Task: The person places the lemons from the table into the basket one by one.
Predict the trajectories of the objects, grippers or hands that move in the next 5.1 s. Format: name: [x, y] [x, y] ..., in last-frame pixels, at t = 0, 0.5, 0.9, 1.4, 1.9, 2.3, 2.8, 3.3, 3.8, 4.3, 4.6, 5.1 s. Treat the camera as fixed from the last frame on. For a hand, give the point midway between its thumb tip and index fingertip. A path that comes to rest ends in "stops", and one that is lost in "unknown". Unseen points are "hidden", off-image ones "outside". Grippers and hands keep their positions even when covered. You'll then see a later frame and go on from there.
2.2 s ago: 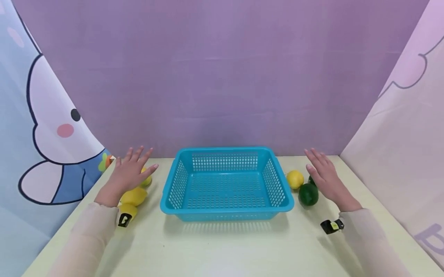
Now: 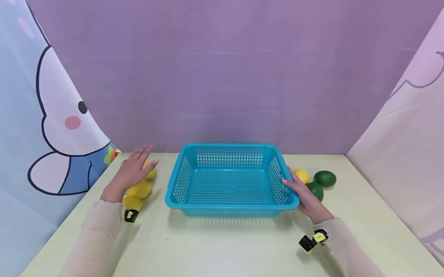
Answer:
left hand: [153, 154] [147, 158] [143, 162] unknown

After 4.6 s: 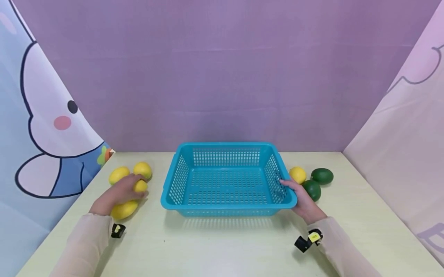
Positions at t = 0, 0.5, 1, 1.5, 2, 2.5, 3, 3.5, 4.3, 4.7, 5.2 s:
yellow lemon: [137, 187] [137, 184] [137, 179] [138, 173] [141, 169] [145, 167] [151, 165] [158, 165] [171, 167] [178, 169] [185, 170]
left hand: [145, 188] [144, 185] [143, 179] [144, 173] [147, 169] [152, 167] [158, 164] [164, 164] [178, 167] [185, 169] [192, 171]

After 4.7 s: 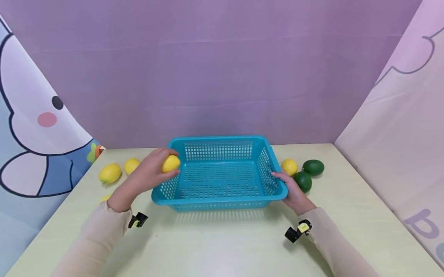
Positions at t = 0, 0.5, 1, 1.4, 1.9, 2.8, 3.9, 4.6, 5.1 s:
yellow lemon: [169, 164] [177, 166] [181, 167] [184, 169] [188, 173] [191, 177] [187, 192] stops
left hand: [177, 164] [184, 166] [189, 168] [192, 171] [195, 175] [198, 180] [190, 195] stops

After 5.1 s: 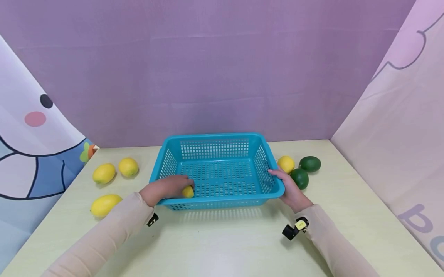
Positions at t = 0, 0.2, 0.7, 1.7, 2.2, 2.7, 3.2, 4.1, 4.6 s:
left hand: [189, 194] [189, 193] [192, 191] [181, 164] [166, 155] [146, 150] [130, 160] [119, 195] [117, 207]

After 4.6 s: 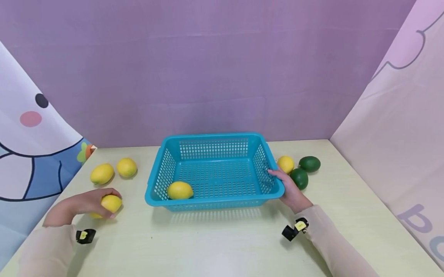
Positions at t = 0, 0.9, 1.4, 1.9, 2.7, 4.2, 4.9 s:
yellow lemon: [106, 206] [112, 194] [119, 183] [128, 173] [132, 163] [166, 141] hidden
left hand: [115, 208] [118, 198] [127, 186] [134, 177] [139, 166] [172, 141] unknown

